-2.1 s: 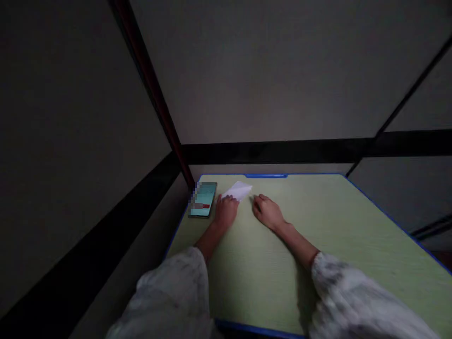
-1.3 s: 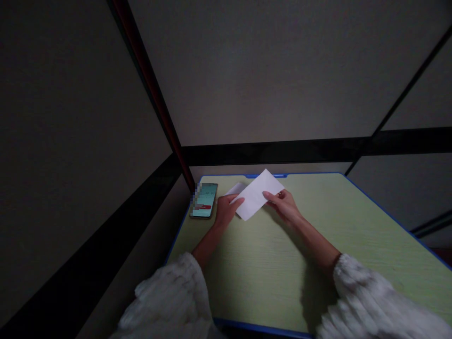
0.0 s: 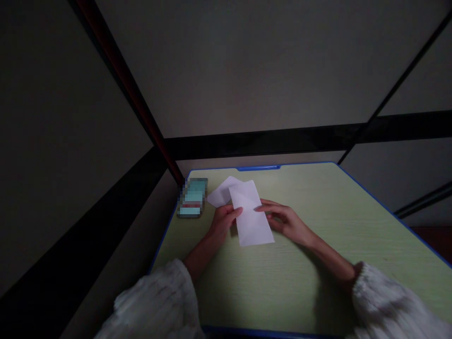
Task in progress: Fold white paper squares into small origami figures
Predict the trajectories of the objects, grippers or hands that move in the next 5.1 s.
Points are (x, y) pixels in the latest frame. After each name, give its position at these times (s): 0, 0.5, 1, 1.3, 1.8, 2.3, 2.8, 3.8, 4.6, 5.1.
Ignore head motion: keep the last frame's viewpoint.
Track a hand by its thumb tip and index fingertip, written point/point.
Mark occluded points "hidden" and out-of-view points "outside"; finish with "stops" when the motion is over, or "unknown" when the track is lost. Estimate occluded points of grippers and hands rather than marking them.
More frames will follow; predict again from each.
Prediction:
white paper sheet: (251, 214) (250, 204) (252, 204) (249, 208) (249, 209) (250, 209) (258, 217) (257, 218) (257, 222) (255, 219)
left hand: (245, 209)/(245, 210) (253, 215)/(252, 212) (246, 205)/(246, 207) (245, 206)/(244, 213) (243, 206)/(242, 216) (244, 206)/(242, 216) (251, 214)/(247, 224) (251, 213)/(248, 224) (253, 216)/(248, 227) (250, 212)/(247, 224)
right hand: (265, 219)/(255, 212) (261, 214)/(260, 217) (262, 209)/(264, 218) (259, 212)/(264, 222) (259, 213)/(264, 222) (259, 213)/(264, 222) (264, 207)/(264, 211) (263, 210)/(265, 212) (261, 212)/(266, 218) (257, 216)/(256, 219)

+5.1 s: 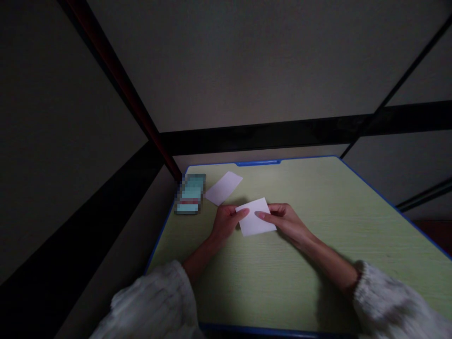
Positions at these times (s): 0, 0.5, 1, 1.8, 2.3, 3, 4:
white paper sheet: (256, 217) (248, 208) (249, 209) (256, 208) (256, 207) (251, 201) (249, 204)
left hand: (250, 210)/(247, 222) (242, 203)/(240, 212) (243, 206)/(242, 213) (252, 215)/(253, 223) (252, 214)/(254, 222) (249, 209)/(251, 215) (246, 211)/(250, 219)
right hand: (258, 214)/(256, 217) (258, 213)/(265, 223) (262, 209)/(274, 218) (267, 200)/(269, 211) (267, 200)/(271, 211) (264, 203)/(270, 220) (261, 208)/(275, 224)

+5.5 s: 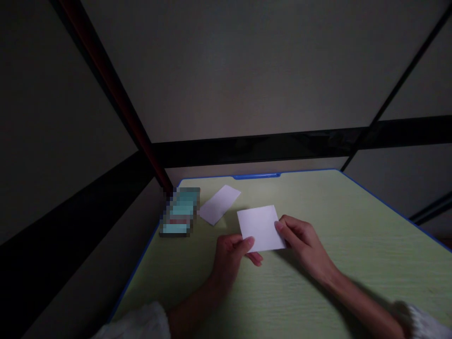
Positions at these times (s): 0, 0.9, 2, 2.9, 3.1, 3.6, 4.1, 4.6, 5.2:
left hand: (256, 237)/(260, 256) (253, 234)/(258, 245) (255, 235)/(243, 253) (258, 233)/(269, 246) (266, 240)/(269, 246) (262, 238)/(269, 246) (262, 237)/(268, 247) (262, 237)/(270, 248) (259, 235)/(267, 243)
right hand: (275, 221)/(285, 240) (275, 224)/(284, 242) (274, 242)/(268, 247) (269, 227)/(269, 235) (269, 228)/(269, 236) (268, 227)/(269, 236) (269, 228)/(268, 237) (269, 227)/(269, 236) (267, 228)/(266, 233)

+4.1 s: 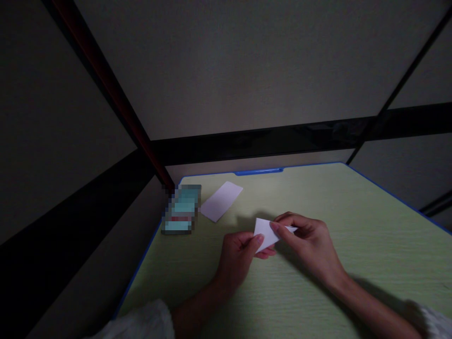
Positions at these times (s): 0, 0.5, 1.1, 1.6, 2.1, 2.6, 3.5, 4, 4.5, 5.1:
left hand: (265, 234)/(272, 244) (265, 234)/(273, 245) (262, 232)/(270, 240) (257, 231)/(266, 236) (258, 230)/(266, 237) (262, 233)/(271, 238) (259, 230)/(267, 234) (262, 230)/(270, 236) stops
right hand: (272, 224)/(272, 234) (273, 223)/(272, 233) (270, 224)/(270, 229) (270, 224)/(274, 236) (271, 224)/(276, 237) (271, 228)/(271, 243) (277, 215)/(280, 235) (272, 218)/(275, 235) (278, 213)/(284, 245) (266, 226)/(270, 246)

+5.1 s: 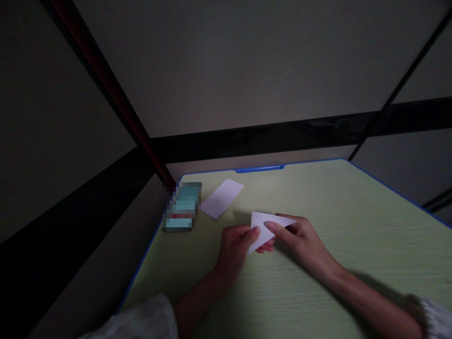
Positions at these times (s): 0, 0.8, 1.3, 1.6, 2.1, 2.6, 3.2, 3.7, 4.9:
white paper sheet: (266, 227) (265, 228) (264, 220) (262, 222) (260, 220) (258, 219) (264, 226) (270, 223) (270, 232)
left hand: (261, 226)/(270, 236) (259, 229)/(259, 240) (258, 224)/(251, 244) (256, 223)/(251, 242) (256, 223)/(250, 242) (254, 222)/(251, 236) (255, 222)/(256, 231) (270, 236)/(273, 251) (279, 241)/(277, 254)
right hand: (267, 223)/(271, 242) (258, 239)/(264, 257) (255, 235)/(250, 249) (253, 241)/(255, 260) (252, 242)/(254, 257) (272, 228)/(269, 223) (265, 241)/(262, 240) (273, 219)/(272, 227) (269, 222)/(274, 233)

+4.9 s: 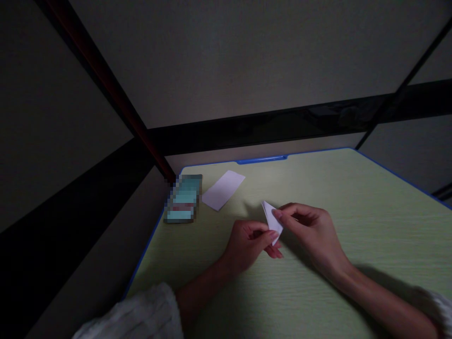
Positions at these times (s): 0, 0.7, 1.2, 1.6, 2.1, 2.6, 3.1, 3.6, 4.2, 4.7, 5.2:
white paper sheet: (273, 222) (277, 228) (275, 233) (276, 235) (267, 225) (270, 228) (275, 228) (277, 233) (270, 221) (263, 215) (263, 213)
left hand: (283, 232)/(280, 245) (276, 233)/(279, 237) (266, 221)/(270, 225) (266, 222)/(269, 228) (253, 213)/(254, 216) (255, 215)/(255, 218) (264, 225)/(260, 234) (268, 228)/(265, 240) (262, 219)/(259, 231) (256, 214)/(253, 225) (256, 212)/(254, 223)
right hand: (273, 213)/(277, 224) (272, 219)/(277, 216) (265, 227)/(272, 225) (265, 227)/(270, 227) (263, 227)/(266, 228) (267, 227)/(273, 237) (272, 220)/(278, 232) (274, 220)/(279, 236) (273, 217)/(281, 234) (272, 216)/(281, 234) (273, 214)/(283, 230)

